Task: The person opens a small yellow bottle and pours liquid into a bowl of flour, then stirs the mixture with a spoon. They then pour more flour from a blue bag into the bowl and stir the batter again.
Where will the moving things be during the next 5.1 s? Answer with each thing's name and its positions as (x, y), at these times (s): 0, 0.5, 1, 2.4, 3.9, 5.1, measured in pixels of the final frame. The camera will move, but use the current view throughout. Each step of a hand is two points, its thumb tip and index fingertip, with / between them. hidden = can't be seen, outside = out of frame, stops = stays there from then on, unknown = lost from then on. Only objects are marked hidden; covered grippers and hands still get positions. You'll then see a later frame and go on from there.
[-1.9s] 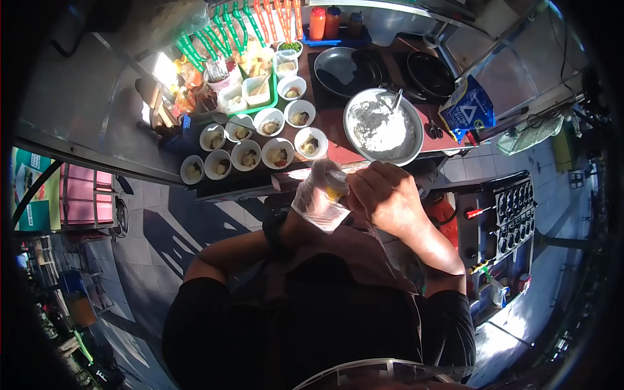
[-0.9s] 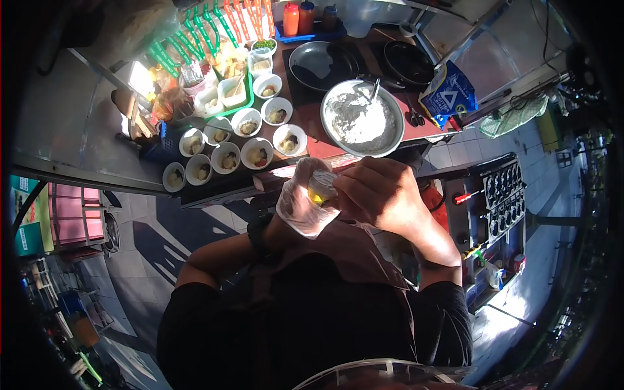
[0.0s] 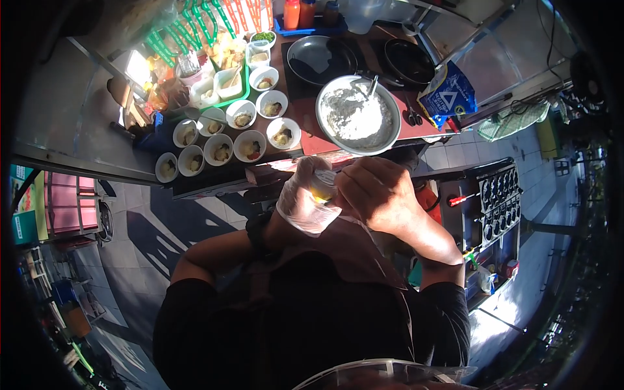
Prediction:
small jar with yellow and blue label: (323, 187) (313, 186) (308, 188) (317, 193) (343, 186) (372, 186)
wide orange-yellow jar lid: hidden hidden hidden hidden (385, 168) (382, 182)
left hand: (347, 201)/(329, 170) (337, 203)/(324, 166) (331, 217)/(322, 164) (328, 216)/(328, 175) (354, 196)/(351, 168) (386, 192)/(384, 152)
right hand: (346, 197)/(347, 181) (332, 192)/(335, 178) (331, 184)/(327, 168) (343, 211)/(333, 185) (365, 193)/(360, 167) (388, 199)/(382, 186)

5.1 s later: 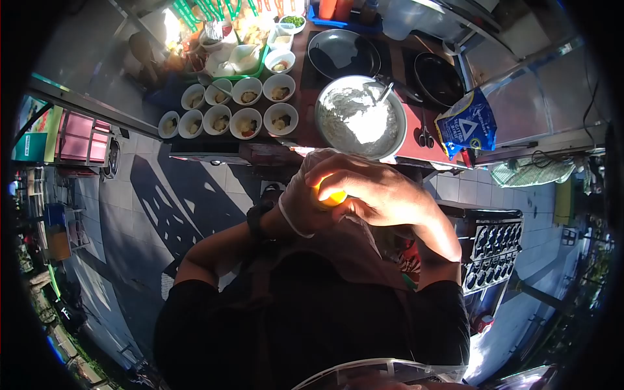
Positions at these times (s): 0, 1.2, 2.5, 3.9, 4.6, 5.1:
small jar with yellow and blue label: (325, 194) (120, 142) (138, 94) (177, 28) (161, 25) (146, 22)
wide orange-yellow jar lid: (332, 193) (110, 134) (145, 89) (179, 24) (162, 21) (146, 19)
left hand: (345, 206)/(350, 161) (182, 172)/(199, 138) (171, 131)/(149, 90) (162, 155)/(152, 128) (167, 154)/(159, 128) (171, 126)/(161, 98)
right hand: (339, 214)/(325, 197) (183, 157)/(162, 156) (160, 111)/(170, 95) (180, 43)/(179, 38) (171, 39)/(174, 34) (167, 52)/(176, 37)

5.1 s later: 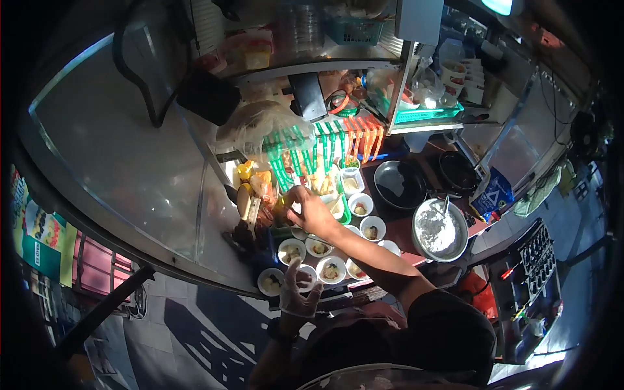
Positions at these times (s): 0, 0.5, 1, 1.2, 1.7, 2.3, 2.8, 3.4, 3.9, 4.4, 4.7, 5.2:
small yellow seasoning bottle: (284, 206) (428, 222) (463, 217) (460, 220) (449, 217) (452, 219) (451, 219) (450, 218) (445, 216) (438, 219) (433, 213) (436, 200)
small yellow bottle cap: hidden (442, 210) (480, 210) (473, 212) (457, 217) (451, 225) (450, 225) (449, 225) (458, 220) (468, 214) (471, 220) (472, 225)
left hand: (318, 285)/(297, 261) (425, 230)/(418, 210) (454, 226)/(449, 215) (462, 228)/(458, 217) (448, 226)/(453, 208) (454, 217)/(463, 211) (454, 216)/(462, 211) (453, 216)/(462, 211) (441, 222)/(449, 208) (435, 226)/(442, 213) (428, 217)/(437, 206) (431, 205)/(439, 192)
right hand: (287, 212)/(293, 196) (444, 215)/(440, 207) (480, 219)/(476, 207) (471, 218)/(469, 210) (459, 220)/(456, 212) (452, 231)/(449, 221) (451, 233)/(450, 223) (452, 230)/(449, 220) (459, 226)/(457, 218) (468, 217)/(466, 210) (474, 222)/(470, 216) (475, 227)/(472, 222)

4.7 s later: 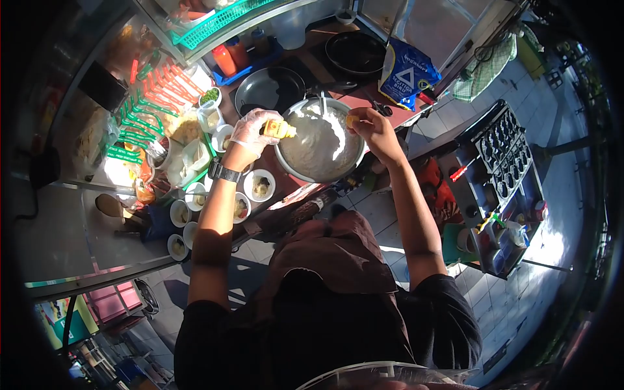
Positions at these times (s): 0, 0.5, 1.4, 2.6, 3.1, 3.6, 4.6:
small yellow seasoning bottle: (278, 130) (283, 109) (327, 115) (279, 124) (298, 112) (288, 143) (288, 109)
small yellow bottle cap: (352, 121) (358, 127) (373, 127) (352, 132) (359, 132) (355, 133) (366, 131)
left hand: (275, 137)/(278, 120) (279, 119)/(282, 100) (325, 124)/(330, 104) (280, 131)/(279, 114) (298, 122)/(297, 102) (285, 151)/(286, 130) (289, 117)/(287, 99)
right hand: (355, 123)/(351, 115) (362, 129)/(358, 121) (374, 128)/(370, 121) (354, 134)/(348, 126) (361, 135)/(355, 127) (356, 134)/(350, 128) (368, 133)/(363, 126)

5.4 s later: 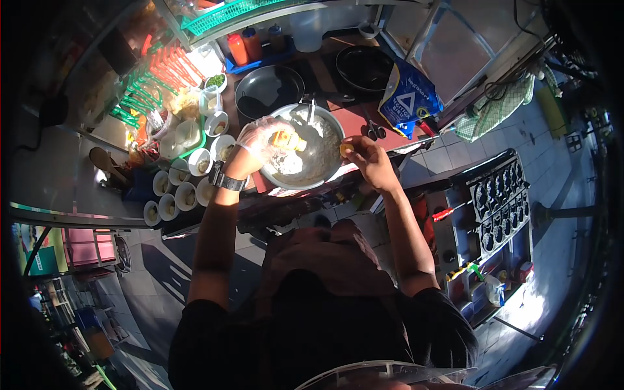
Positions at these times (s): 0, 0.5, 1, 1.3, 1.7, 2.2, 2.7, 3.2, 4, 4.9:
small yellow seasoning bottle: (287, 141) (308, 115) (313, 124) (311, 139) (277, 159) (246, 139) (265, 114) (267, 124) (268, 133) (269, 135)
small yellow bottle cap: (346, 149) (360, 153) (359, 156) (355, 156) (347, 156) (333, 153) (320, 143) (286, 126) (286, 134) (286, 137)
left hand: (282, 148)/(288, 129) (305, 119)/(309, 103) (305, 128)/(311, 112) (307, 145)/(314, 128) (268, 162)/(280, 146) (241, 144)/(248, 130) (263, 126)/(266, 104) (267, 135)/(270, 115) (268, 144)/(272, 129) (269, 150)/(271, 133)
right hand: (347, 152)/(344, 143) (362, 155)/(358, 147) (360, 157)/(358, 150) (357, 159)/(354, 151) (348, 160)/(344, 151) (334, 156)/(331, 147) (320, 148)/(319, 136) (289, 135)/(291, 122) (283, 144)/(289, 131) (287, 136)/(287, 124)

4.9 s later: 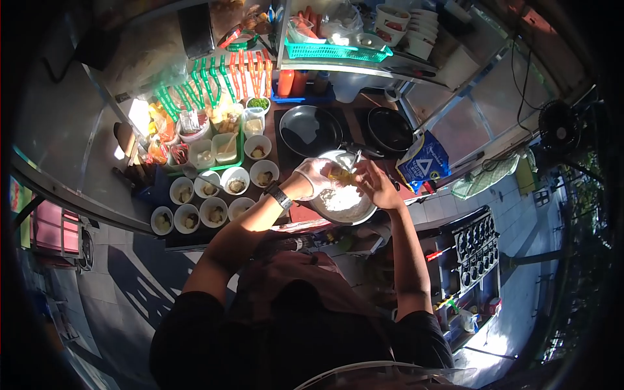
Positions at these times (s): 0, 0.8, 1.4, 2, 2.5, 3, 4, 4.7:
small yellow seasoning bottle: (338, 175) (329, 176) (173, 144) hidden hidden hidden hidden hidden
small yellow bottle cap: (354, 179) (343, 182) (182, 138) hidden hidden hidden hidden hidden
left hand: (337, 187)/(337, 172) (320, 185)/(324, 170) (228, 246)/(222, 223) (201, 263)/(196, 253) (207, 267)/(204, 257) (196, 268)/(194, 260) stops
right hand: (357, 179)/(356, 169) (344, 182)/(344, 177) (185, 144)/(185, 133) (144, 123)/(147, 117) (147, 124)/(151, 118) (150, 117)/(158, 117) (144, 102)/(152, 103) (153, 130)/(152, 125)

